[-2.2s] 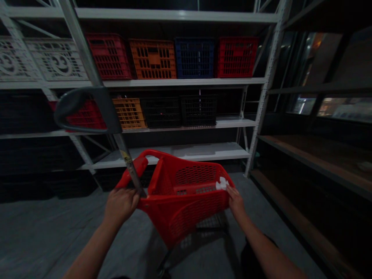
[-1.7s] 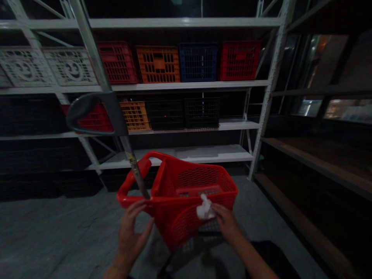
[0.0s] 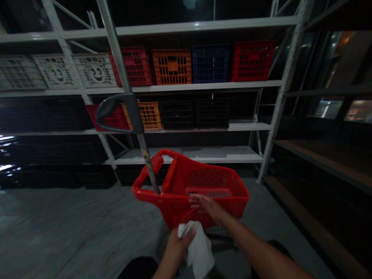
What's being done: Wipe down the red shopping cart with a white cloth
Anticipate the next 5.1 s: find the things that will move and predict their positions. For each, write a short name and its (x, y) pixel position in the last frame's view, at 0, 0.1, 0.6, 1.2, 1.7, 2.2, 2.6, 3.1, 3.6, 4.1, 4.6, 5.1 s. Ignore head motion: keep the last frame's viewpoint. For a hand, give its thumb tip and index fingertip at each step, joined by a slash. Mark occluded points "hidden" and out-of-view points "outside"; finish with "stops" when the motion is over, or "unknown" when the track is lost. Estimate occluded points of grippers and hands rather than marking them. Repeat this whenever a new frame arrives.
red shopping cart: (193, 195) (193, 195) (193, 195) (192, 198) (192, 195) (195, 191) (194, 192) (194, 191) (193, 189) (181, 190) stops
white cloth: (198, 246) (197, 245) (211, 193) (190, 195) (184, 193) (182, 188) (223, 188) (201, 190) (241, 192) (223, 208) (216, 211) (219, 209)
left hand: (195, 231)/(193, 235) (194, 227)/(192, 232) (152, 206)/(151, 203) (147, 189)/(148, 195) (151, 187)/(151, 194) (155, 184)/(155, 190) (154, 184)/(155, 191) (153, 181)/(152, 188) (159, 182)/(154, 173) (215, 206)/(214, 205) (207, 206)/(207, 212) (207, 207)/(207, 213)
right hand: (199, 192)/(191, 191) (197, 208)/(189, 204) (215, 186)/(212, 175) (193, 208)/(184, 196) (193, 208)/(183, 195) (189, 200)/(179, 190) (227, 202)/(219, 188) (207, 204)/(198, 192) (245, 206)/(239, 191) (232, 221)/(221, 210) (220, 233)/(213, 217) (223, 227)/(216, 213)

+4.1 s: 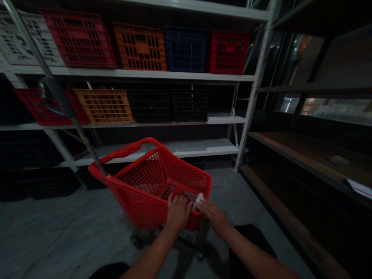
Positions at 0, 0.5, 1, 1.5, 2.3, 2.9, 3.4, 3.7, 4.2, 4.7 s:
red shopping cart: (157, 188) (159, 186) (160, 186) (157, 188) (154, 192) (156, 195) (158, 196) stops
white cloth: (199, 201) (193, 205) (195, 203) (205, 181) (197, 192) (184, 186) (183, 210) (181, 183) (178, 216) (178, 201)
left hand: (191, 201)/(191, 200) (183, 202)/(183, 207) (183, 203)/(183, 209) (180, 207)/(179, 214) (169, 218)/(169, 217) (183, 223)/(178, 228) (171, 234)/(167, 240) (167, 235)/(163, 242) (164, 237)/(160, 245) (160, 240)/(157, 246)
right hand: (208, 213)/(197, 204) (196, 226)/(189, 212) (199, 220)/(192, 207) (215, 189)/(206, 179) (204, 209)/(195, 198) (186, 197)/(181, 189) (196, 219)/(183, 216) (189, 193)/(180, 186) (191, 224)/(179, 222) (187, 213)/(176, 207)

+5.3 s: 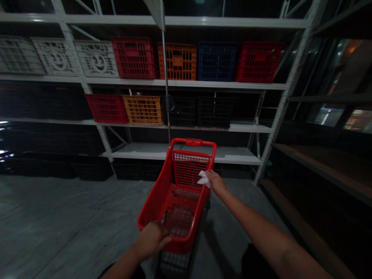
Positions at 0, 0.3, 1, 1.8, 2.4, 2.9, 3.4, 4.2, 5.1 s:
white cloth: (204, 178) (200, 177) (188, 200) (196, 191) (168, 212) (216, 165) (195, 189) (224, 174) (235, 170)
left hand: (172, 238)/(165, 241) (192, 225)/(187, 215) (182, 231)/(180, 228) (168, 237)/(166, 235) (164, 231)/(161, 228) (152, 228)/(149, 227) (182, 199)/(178, 201) (194, 191)/(186, 197) (193, 195)/(186, 201)
right hand: (209, 180)/(204, 172) (205, 180)/(200, 169) (194, 207)/(189, 206) (200, 198)/(192, 195) (163, 231)/(159, 219) (220, 169)/(214, 166) (198, 194)/(190, 187) (222, 190)/(218, 178) (232, 178)/(236, 169)

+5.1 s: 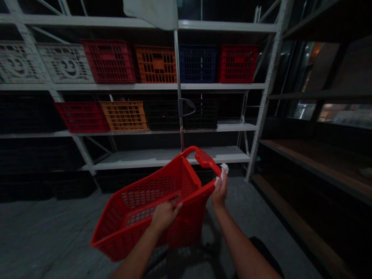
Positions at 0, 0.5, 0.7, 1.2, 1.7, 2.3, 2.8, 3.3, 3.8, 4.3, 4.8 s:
red shopping cart: (160, 203) (160, 206) (162, 209) (164, 204) (170, 195) (174, 193) (174, 195) (174, 193) (176, 193) (178, 192) (180, 191)
white cloth: (223, 171) (212, 176) (217, 187) (213, 180) (193, 210) (204, 165) (198, 178) (194, 180) (191, 183) (187, 186) (196, 183)
left hand: (182, 203)/(176, 210) (180, 205)/(174, 212) (178, 210)/(171, 217) (174, 209)/(167, 216) (187, 212)/(189, 201) (182, 204)/(184, 205) (180, 205)/(181, 212) (173, 204)/(175, 210) (169, 202)/(172, 207) (164, 199)/(164, 207) (181, 194)/(178, 197)
right hand: (220, 180)/(224, 171) (216, 174)/(210, 176) (218, 183)/(213, 188) (214, 185)/(214, 192) (196, 219)/(189, 211) (208, 167)/(203, 164) (200, 174)/(199, 175) (194, 176)/(197, 178) (179, 199)/(183, 199) (199, 192)/(191, 189) (193, 204)/(198, 188)

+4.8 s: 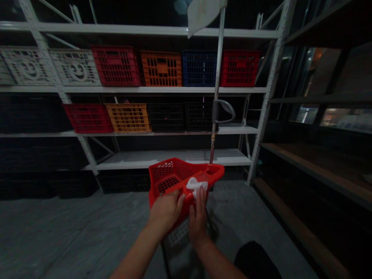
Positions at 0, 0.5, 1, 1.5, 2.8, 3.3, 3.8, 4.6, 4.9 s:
white cloth: (196, 185) (205, 177) (208, 190) (200, 181) (216, 170) (210, 178) (208, 181) (219, 158) (224, 148)
left hand: (182, 195)/(179, 199) (178, 197)/(172, 200) (175, 196)/(169, 202) (165, 195)/(160, 203) (167, 192)/(160, 200) (167, 192)/(160, 200) (156, 194)/(153, 200) (156, 193)/(153, 199) (154, 192)/(152, 198)
right hand: (193, 206)/(198, 190) (211, 187)/(206, 178) (202, 174)/(202, 178) (202, 182)/(199, 181) (222, 174)/(218, 171) (215, 174)/(213, 173) (212, 181)/(209, 178) unknown

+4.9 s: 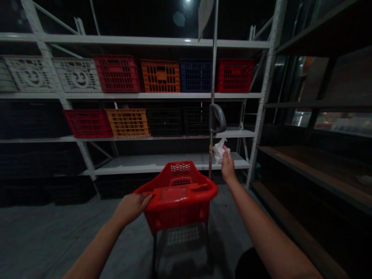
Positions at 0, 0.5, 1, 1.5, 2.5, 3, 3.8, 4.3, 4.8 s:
red shopping cart: (178, 195) (175, 194) (168, 198) (175, 204) (187, 207) (188, 207) (190, 208) (189, 208) (188, 205)
white cloth: (220, 151) (195, 179) (184, 150) (171, 177) (172, 197) (163, 187) (171, 175) (166, 194) (182, 201)
left hand: (152, 195)/(151, 202) (144, 191)/(143, 186) (200, 211)/(194, 208) (178, 215)/(175, 209) (158, 201)/(155, 209) (150, 207)/(148, 216) (152, 208)/(151, 216) (152, 204)/(149, 212) (153, 198)/(148, 207)
right hand: (225, 150)/(222, 145) (196, 175)/(198, 178) (181, 141)/(187, 143) (169, 167)/(176, 169) (178, 194)/(169, 189) (160, 200)/(156, 192) (165, 178)/(163, 174) (167, 199)/(160, 201) (193, 219)/(185, 205)

